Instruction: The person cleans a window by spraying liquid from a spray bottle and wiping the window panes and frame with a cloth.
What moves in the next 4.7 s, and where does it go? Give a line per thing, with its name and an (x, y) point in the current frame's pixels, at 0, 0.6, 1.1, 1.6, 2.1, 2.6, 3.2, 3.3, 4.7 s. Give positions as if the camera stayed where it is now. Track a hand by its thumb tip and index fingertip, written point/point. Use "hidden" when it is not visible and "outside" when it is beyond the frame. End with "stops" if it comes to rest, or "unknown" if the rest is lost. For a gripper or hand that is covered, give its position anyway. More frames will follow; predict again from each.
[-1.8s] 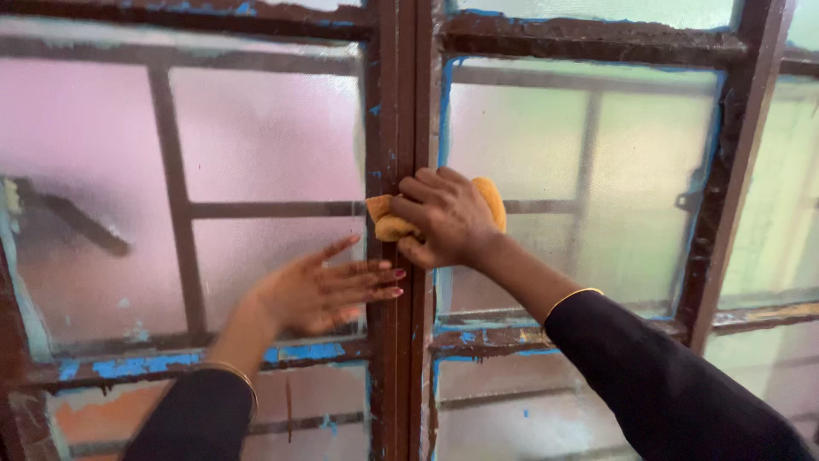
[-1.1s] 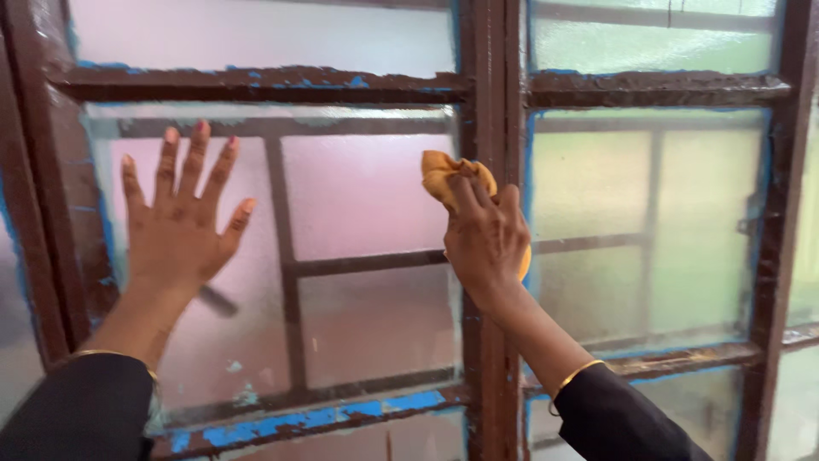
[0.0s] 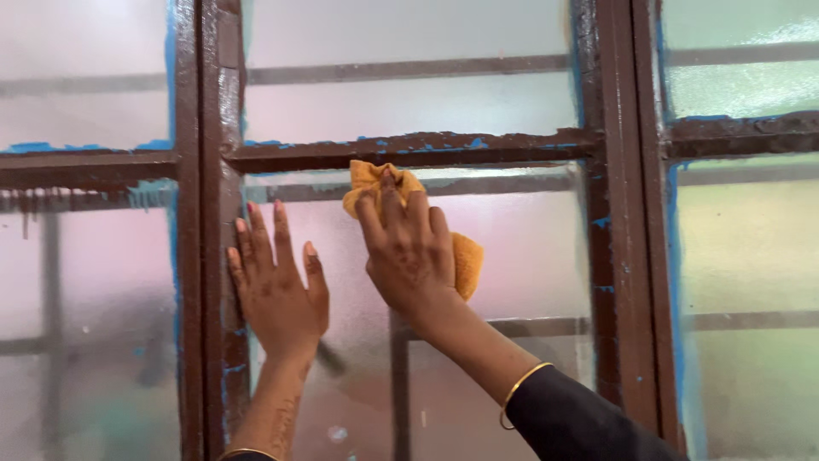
orange-yellow cloth: (407, 223) (303, 209) (300, 203) (428, 200) (544, 197) (547, 181) (559, 185) (559, 186) (321, 259)
left hand: (307, 246)/(275, 202) (298, 266)/(263, 230) (297, 264)/(262, 230) (294, 265)/(262, 220) (288, 285)/(269, 237) (287, 290)/(269, 241) (287, 291)/(270, 243) (287, 291)/(270, 244) (231, 301)/(231, 254)
right hand: (388, 226)/(373, 197) (286, 229)/(262, 207) (281, 230)/(251, 196) (404, 219)/(397, 174) (524, 213)/(537, 164) (548, 202)/(567, 148) (553, 204)/(577, 165) (554, 209)/(577, 170) (285, 259)/(299, 223)

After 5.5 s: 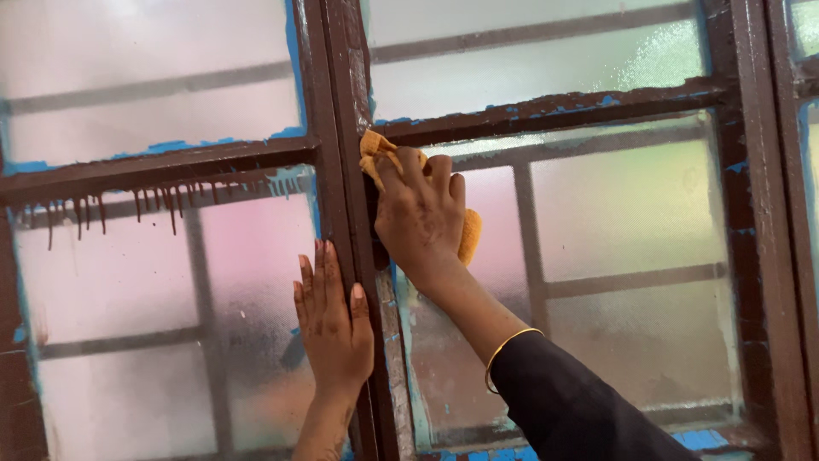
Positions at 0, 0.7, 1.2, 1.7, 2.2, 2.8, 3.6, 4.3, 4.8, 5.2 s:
orange-yellow cloth: (412, 190) (416, 280) (419, 301) (421, 320) (436, 383) (464, 428) (594, 435) (482, 264) (586, 166) (661, 259)
left hand: (357, 286)/(330, 247) (357, 300)/(331, 259) (359, 326)/(336, 288) (364, 343)/(340, 305) (370, 376)/(346, 337) (368, 378)/(345, 338) (433, 393)/(443, 347) (431, 402)/(437, 353) (427, 399)/(439, 351) (424, 400)/(439, 353)
right hand: (391, 190)/(385, 160) (380, 276)/(392, 256) (384, 303)/(392, 274) (389, 335)/(396, 291) (409, 406)/(404, 353) outside/(424, 450) outside (470, 303)/(434, 297) (586, 187)/(542, 152) (655, 278)/(621, 232)

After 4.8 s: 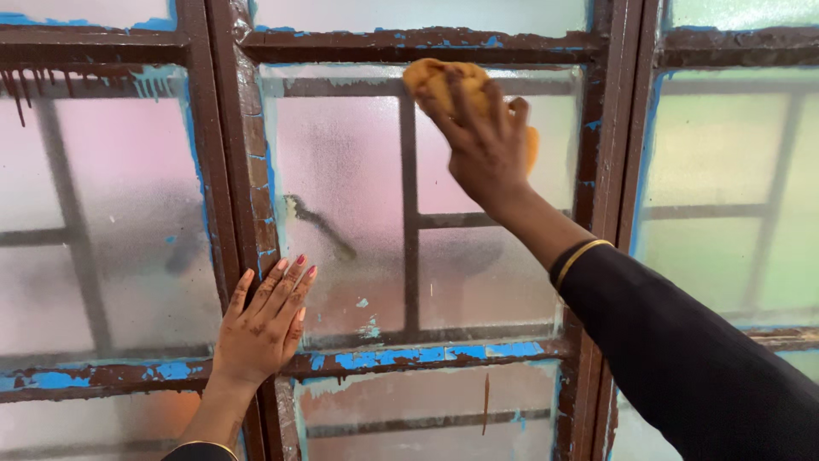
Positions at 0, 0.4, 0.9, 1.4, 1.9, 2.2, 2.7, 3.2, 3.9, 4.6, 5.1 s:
orange-yellow cloth: (467, 109) (519, 203) (386, 281) (444, 143) (549, 140) (551, 164) (544, 236) (542, 266) (544, 271) (432, 276) (314, 261)
left hand: (297, 309)/(311, 268) (295, 309)/(311, 269) (298, 310)/(310, 271) (298, 310)/(307, 269) (427, 241)/(433, 198) (471, 234)/(478, 192) (461, 277)/(461, 238) (424, 327)/(430, 288) (350, 351)/(374, 316) (350, 350)/(355, 306) (353, 347)/(322, 306)
right hand: (468, 131)/(426, 89) (514, 220)/(489, 176) (367, 306)/(333, 281) (449, 163)/(403, 123) (550, 167)/(525, 126) (548, 187)/(530, 148) (549, 257)/(522, 221) (541, 284)/(518, 254) (547, 293)/(525, 257) (416, 278)/(401, 252) (297, 281)/(268, 260)

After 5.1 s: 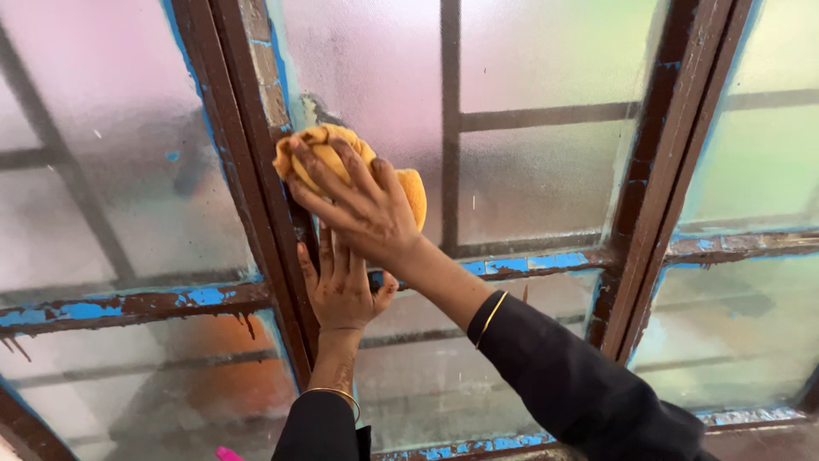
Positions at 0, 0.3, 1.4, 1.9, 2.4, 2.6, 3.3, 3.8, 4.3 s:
orange-yellow cloth: (346, 175) (419, 93) (554, 81) (374, 150) outside outside outside outside outside
left hand: (391, 265)/(356, 225) (383, 262)/(358, 216) (383, 261)/(357, 216) (385, 263)/(357, 218) (382, 262)/(357, 216) (382, 262)/(357, 218) outside outside outside
right hand: (327, 198)/(295, 176) (423, 103)/(373, 62) (548, 92)/(533, 33) (357, 198)/(311, 183) outside outside outside outside outside

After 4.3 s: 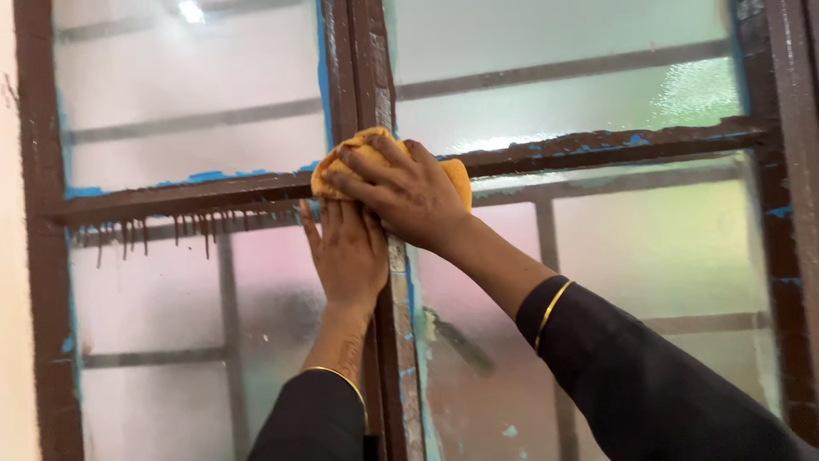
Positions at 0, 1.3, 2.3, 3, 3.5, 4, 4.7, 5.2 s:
orange-yellow cloth: (384, 172) (390, 213) (395, 325) (400, 436) outside outside outside outside
left hand: (372, 212)/(348, 177) (350, 247)/(307, 216) (302, 377)/(285, 331) outside/(286, 418) outside outside outside outside
right hand: (363, 199)/(332, 168) (362, 238)/(348, 194) (390, 335)/(356, 300) (400, 453)/(366, 409) outside outside outside outside

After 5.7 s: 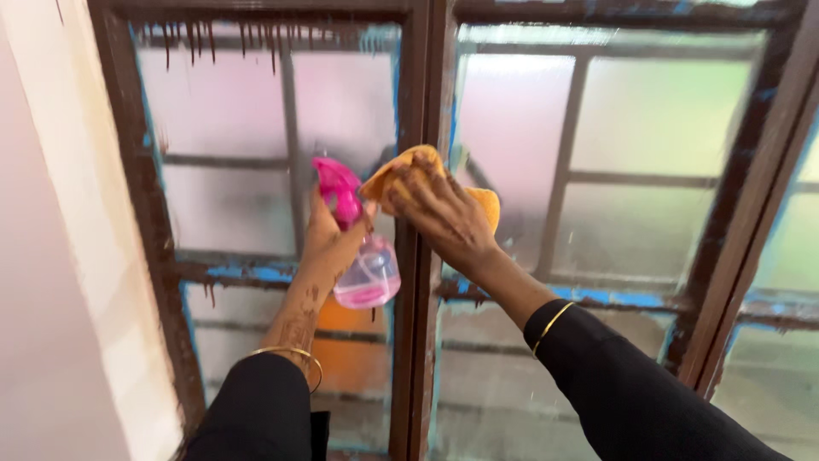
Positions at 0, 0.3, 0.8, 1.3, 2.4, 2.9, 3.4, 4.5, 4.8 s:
orange-yellow cloth: (425, 190) (491, 78) (563, 39) outside outside outside outside outside outside
pink spray bottle: (358, 243) (405, 121) (475, 58) (485, 20) (489, 21) (507, 19) (584, 13) (568, 23) (566, 26)
left hand: (376, 208)/(338, 176) (435, 82)/(380, 41) (504, 39)/outside outside outside (535, 10)/outside (619, 4)/outside (596, 5)/outside (591, 5)/outside
right hand: (418, 206)/(393, 188) (492, 101)/(467, 65) (557, 51)/(527, 27) outside outside outside outside outside (674, 21)/outside

